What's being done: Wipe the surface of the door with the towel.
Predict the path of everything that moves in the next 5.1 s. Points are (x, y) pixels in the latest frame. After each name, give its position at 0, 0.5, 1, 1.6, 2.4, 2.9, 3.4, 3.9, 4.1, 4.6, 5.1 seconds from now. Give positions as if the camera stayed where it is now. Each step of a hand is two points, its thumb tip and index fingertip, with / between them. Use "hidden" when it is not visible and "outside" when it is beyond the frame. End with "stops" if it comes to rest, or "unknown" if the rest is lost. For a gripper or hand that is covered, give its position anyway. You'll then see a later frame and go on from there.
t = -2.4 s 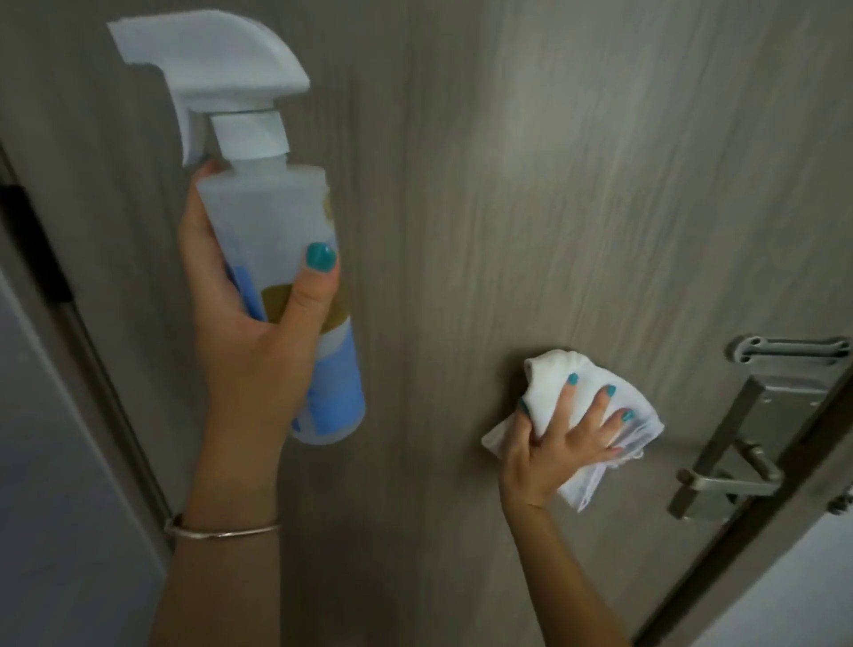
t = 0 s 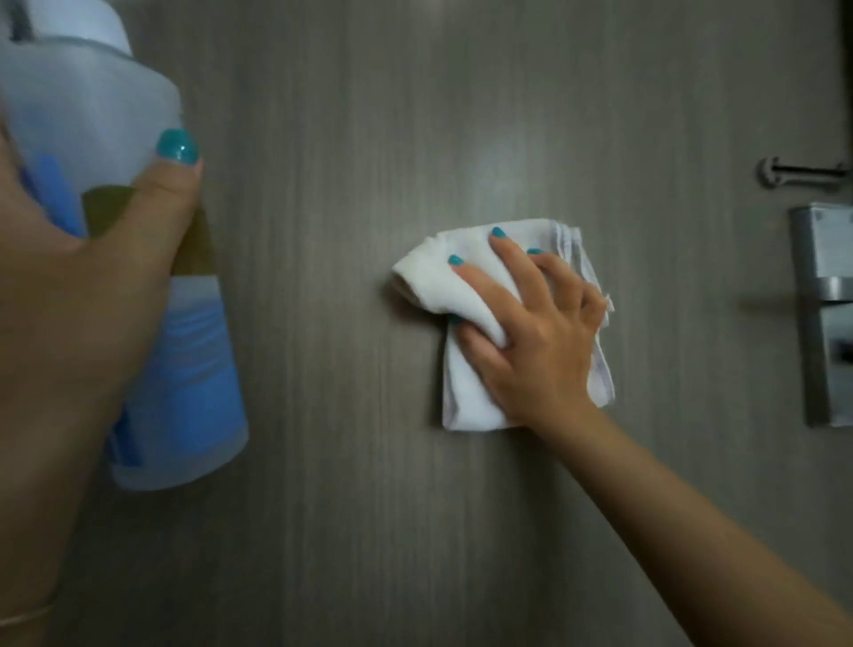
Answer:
translucent spray bottle with blue label: hidden hidden (71, 226) outside outside outside outside outside outside (114, 344) (163, 290)
folded white towel: (513, 317) (756, 346) (485, 184) (362, 426) (154, 491) (221, 293) (317, 189) (349, 478) (405, 267) (421, 428) (500, 210)
right hand: (467, 308)/(462, 263) (749, 318)/(777, 309) (414, 161)/(422, 107) (275, 434)/(267, 378) (46, 497)/outside (114, 308)/(117, 238) (226, 203)/(214, 140) (281, 530)/(239, 482) (331, 288)/(316, 231) (361, 452)/(343, 389) (433, 204)/(433, 147)

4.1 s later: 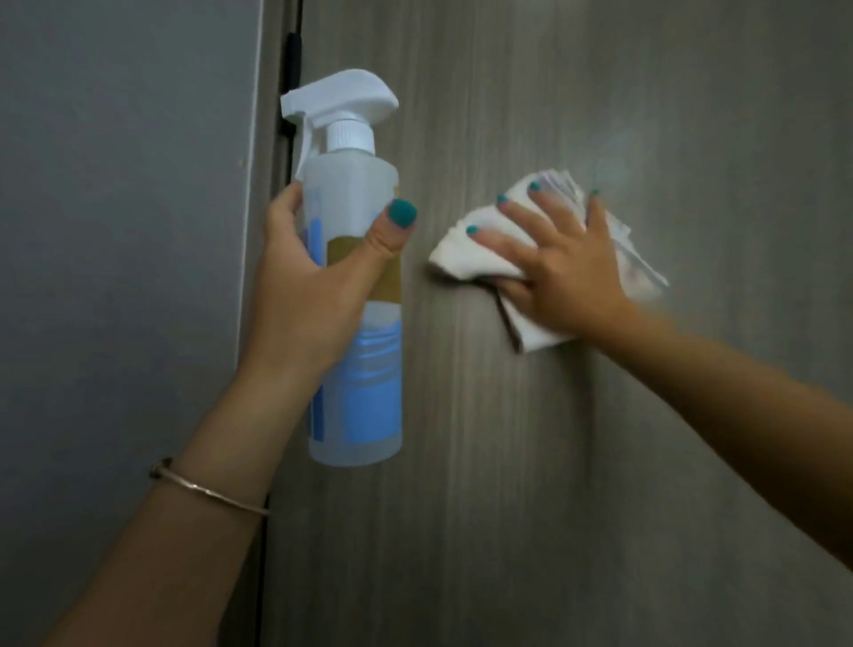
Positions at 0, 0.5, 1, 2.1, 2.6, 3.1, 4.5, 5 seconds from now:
translucent spray bottle with blue label: (352, 264) (397, 295) (437, 263) (485, 290) (549, 297) (620, 267) (719, 309) (713, 307)
folded white towel: (546, 256) (554, 381) (630, 209) (650, 214) (669, 324) (719, 318) outside outside
left hand: (400, 198)/(338, 171) (447, 252)/(396, 253) (495, 207)/(442, 214) (524, 251)/(499, 257) (586, 255)/(554, 262) (675, 220)/(631, 228) (769, 277)/(720, 267) (761, 271)/(727, 265)
right hand: (487, 271)/(478, 228) (504, 396)/(495, 346) (572, 206)/(573, 158) (617, 207)/(633, 166) (634, 327)/(641, 277) (675, 312)/(675, 260) (809, 427)/(835, 376) outside

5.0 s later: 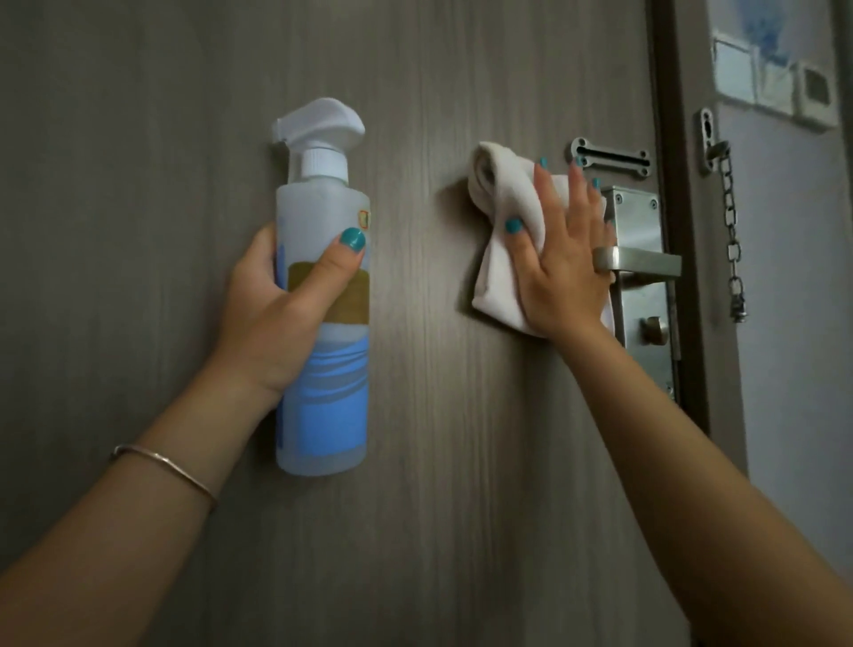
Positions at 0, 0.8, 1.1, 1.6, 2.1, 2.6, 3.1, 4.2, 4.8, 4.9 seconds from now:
translucent spray bottle with blue label: (323, 287) (330, 294) (316, 294) outside hidden outside (147, 318) hidden outside outside
folded white towel: (540, 240) (560, 543) (543, 390) (294, 225) outside (133, 259) (548, 238) outside (547, 373) (580, 377)
left hand: (359, 235)/(341, 231) (361, 249)/(344, 241) (355, 240)/(335, 234) outside unknown
right hand: (517, 223)/(542, 168) (536, 539)/(568, 479) (527, 358)/(558, 316) (216, 194)/(255, 136) outside (25, 265)/(24, 192) (548, 205)/(585, 181) outside (516, 363)/(534, 312) (551, 370)/(571, 321)

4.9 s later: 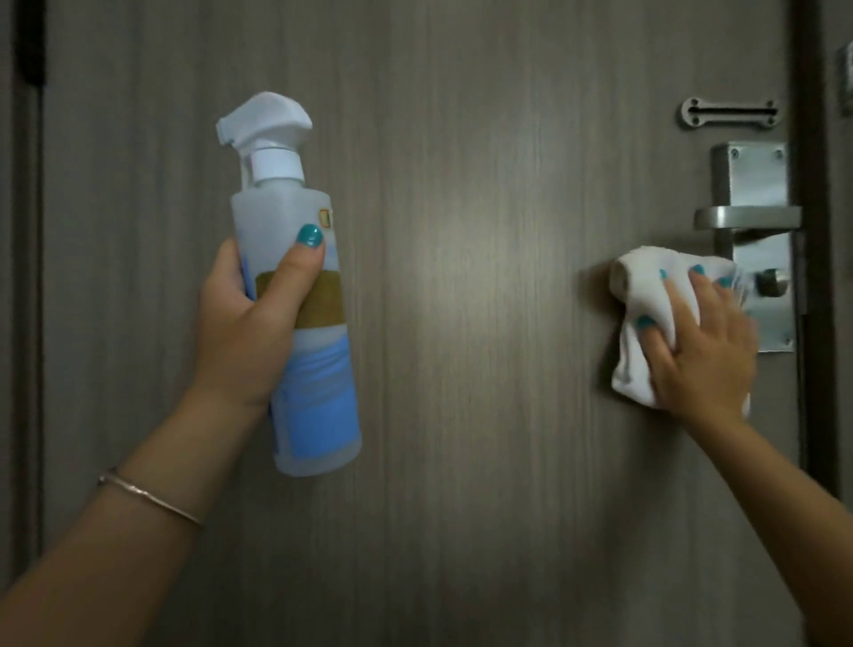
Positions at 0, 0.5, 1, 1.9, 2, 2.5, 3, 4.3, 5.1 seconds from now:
translucent spray bottle with blue label: (296, 287) (154, 286) outside (466, 372) (498, 377) (458, 386) (159, 428) hidden outside
folded white towel: (680, 324) (468, 389) (152, 455) (674, 413) (724, 419) (720, 445) (386, 491) hidden outside
left hand: (321, 231)/(305, 235) (169, 230)/(172, 233) outside (490, 337)/(474, 331) (517, 345)/(507, 334) (477, 352)/(462, 344) (171, 400)/(165, 379) unknown
right hand: (650, 317)/(673, 274) (417, 376)/(425, 340) (83, 472)/(62, 427) (645, 412)/(651, 375) (706, 417)/(714, 379) (693, 416)/(740, 388) (338, 480)/(353, 440) unknown

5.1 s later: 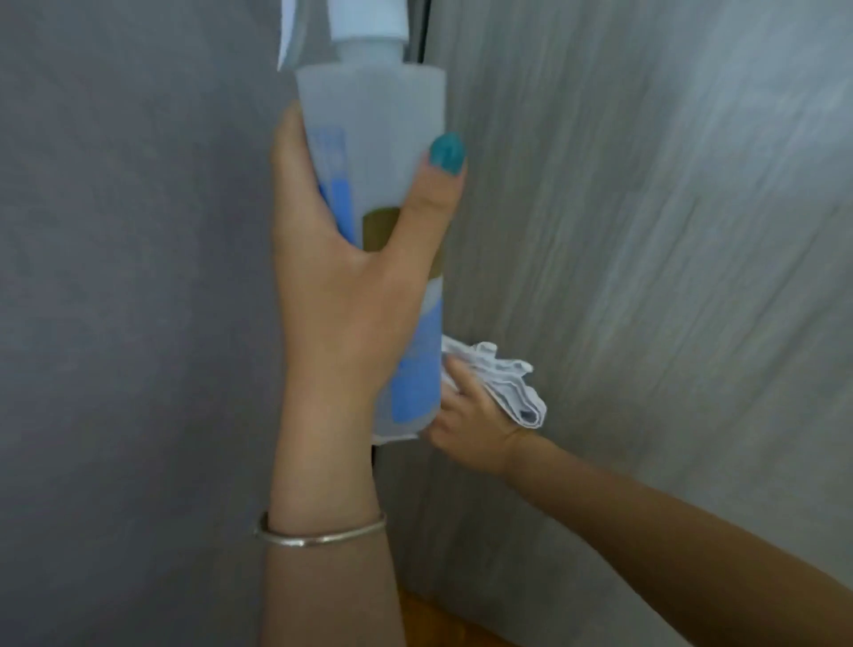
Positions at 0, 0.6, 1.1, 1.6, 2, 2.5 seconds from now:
translucent spray bottle with blue label: (381, 200) (459, 196) (514, 207) (625, 238) (681, 285) (754, 286)
folded white towel: (469, 384) (581, 259) (705, 149) (605, 440) (822, 234) (826, 379)
left hand: (442, 140)/(349, 98) (514, 137)/(451, 116) (592, 148)/(511, 101) (698, 213)/(632, 150) (765, 273)/(688, 208) (839, 279)/(747, 210)
right hand: (404, 394)/(406, 378) (510, 275)/(506, 228) (609, 177)/(598, 111) (551, 452)/(525, 421) (737, 234)/(778, 169) (760, 355)/(791, 302)

